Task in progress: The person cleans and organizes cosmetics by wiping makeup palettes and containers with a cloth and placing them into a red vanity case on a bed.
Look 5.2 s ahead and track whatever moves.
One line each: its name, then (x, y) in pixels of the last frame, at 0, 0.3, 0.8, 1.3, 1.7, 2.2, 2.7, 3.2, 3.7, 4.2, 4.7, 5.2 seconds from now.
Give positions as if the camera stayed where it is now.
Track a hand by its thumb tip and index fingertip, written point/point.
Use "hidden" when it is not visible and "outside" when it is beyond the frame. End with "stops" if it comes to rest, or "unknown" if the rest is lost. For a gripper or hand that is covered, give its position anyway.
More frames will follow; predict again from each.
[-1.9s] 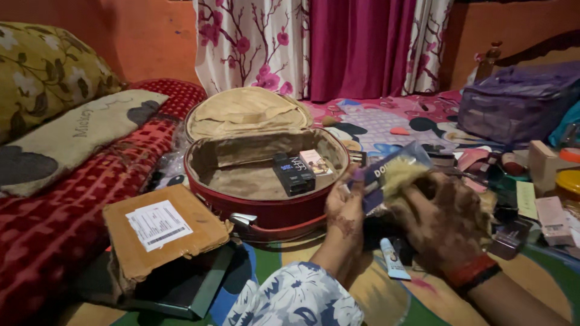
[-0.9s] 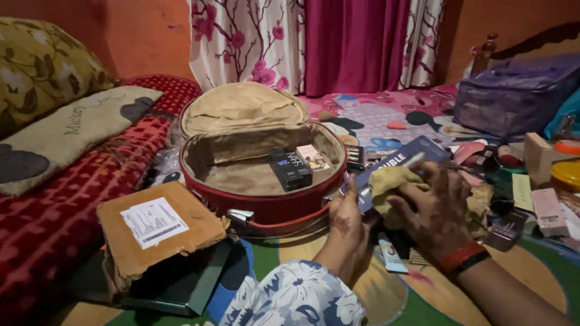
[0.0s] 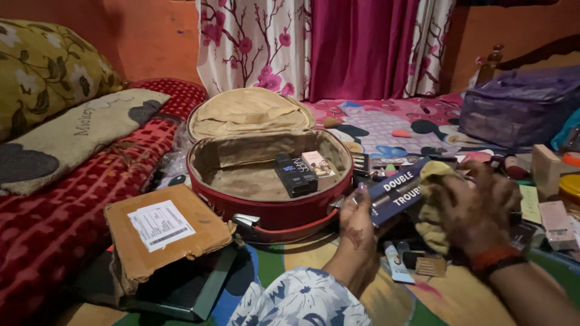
navy Double Trouble mascara box: (399, 190) (404, 178) (400, 175) (412, 180) (399, 188) (391, 176) (395, 187) (397, 188) (437, 183) (414, 193) (416, 194) (433, 208)
yellow-green wiping cloth: (433, 206) (393, 200) (447, 212) (446, 215) (438, 166) (454, 206) (431, 180) (431, 170) (446, 209) (458, 198) (467, 202) (486, 185)
left hand: (361, 189)/(371, 187) (357, 181)/(374, 184) (354, 185)/(365, 185) (350, 185)/(369, 181) (349, 184)/(365, 181) (343, 185)/(354, 178) (348, 185)/(361, 180) (354, 186)/(365, 188) (366, 185)/(372, 184) (359, 189)/(370, 190) (357, 185)/(379, 187) (391, 189)/(408, 200)
right hand: (428, 192)/(433, 182) (395, 221)/(398, 202) (391, 234)/(386, 212) (374, 246)/(375, 209) (425, 189)/(436, 172) (386, 227)/(392, 197) (412, 206)/(427, 172) (421, 199)/(426, 189) (381, 251)/(382, 190) (460, 178)/(463, 173) (460, 186)/(461, 172) (486, 173)/(493, 169)

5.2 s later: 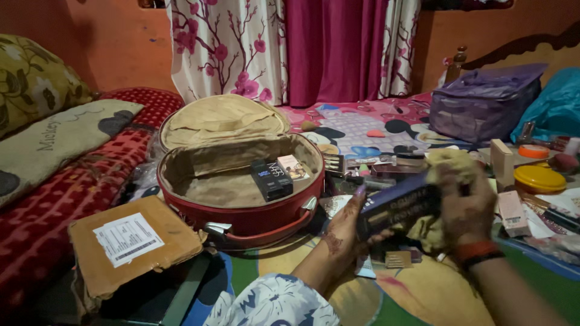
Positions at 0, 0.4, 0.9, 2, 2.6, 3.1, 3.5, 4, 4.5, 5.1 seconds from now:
navy Double Trouble mascara box: (399, 206) (411, 157) (412, 162) (360, 198) (378, 195) (393, 193) (409, 192) (394, 197) (377, 192) (360, 171)
yellow-green wiping cloth: (446, 181) (413, 188) (401, 188) (402, 177) (412, 172) (427, 188) (446, 207) (431, 199) (413, 167) (385, 202)
left hand: (358, 190)/(376, 200) (357, 192)/(364, 194) (351, 202)/(356, 195) (371, 220)/(349, 176) (376, 227)/(363, 175) (392, 232)/(375, 181) (391, 243)/(383, 189) (387, 246)/(372, 195) (378, 234)/(364, 191) (359, 210)/(343, 175)
right hand: (445, 170)/(451, 166) (376, 221)/(386, 216) (373, 221)/(372, 207) (386, 207)/(383, 199) (408, 181)/(403, 180) (421, 177)/(418, 170) (454, 166)/(455, 159) (413, 186)/(421, 167) (393, 193)/(391, 180) (375, 227)/(358, 207)

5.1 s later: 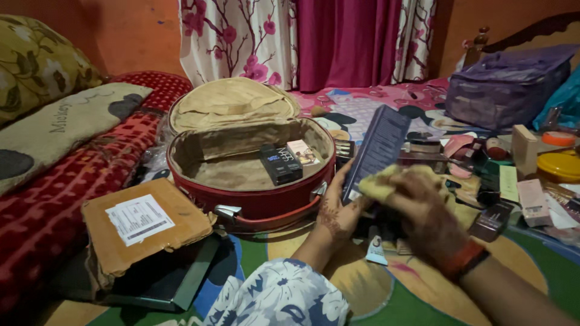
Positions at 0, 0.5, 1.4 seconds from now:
navy Double Trouble mascara box: (376, 154) (388, 169) (405, 174)
yellow-green wiping cloth: (403, 186) (405, 170) (442, 196)
left hand: (375, 194)/(358, 158) (359, 183)/(365, 177) (402, 215)/(386, 179)
right hand: (391, 211)/(375, 190) (409, 197)/(400, 172) (442, 181)/(435, 156)

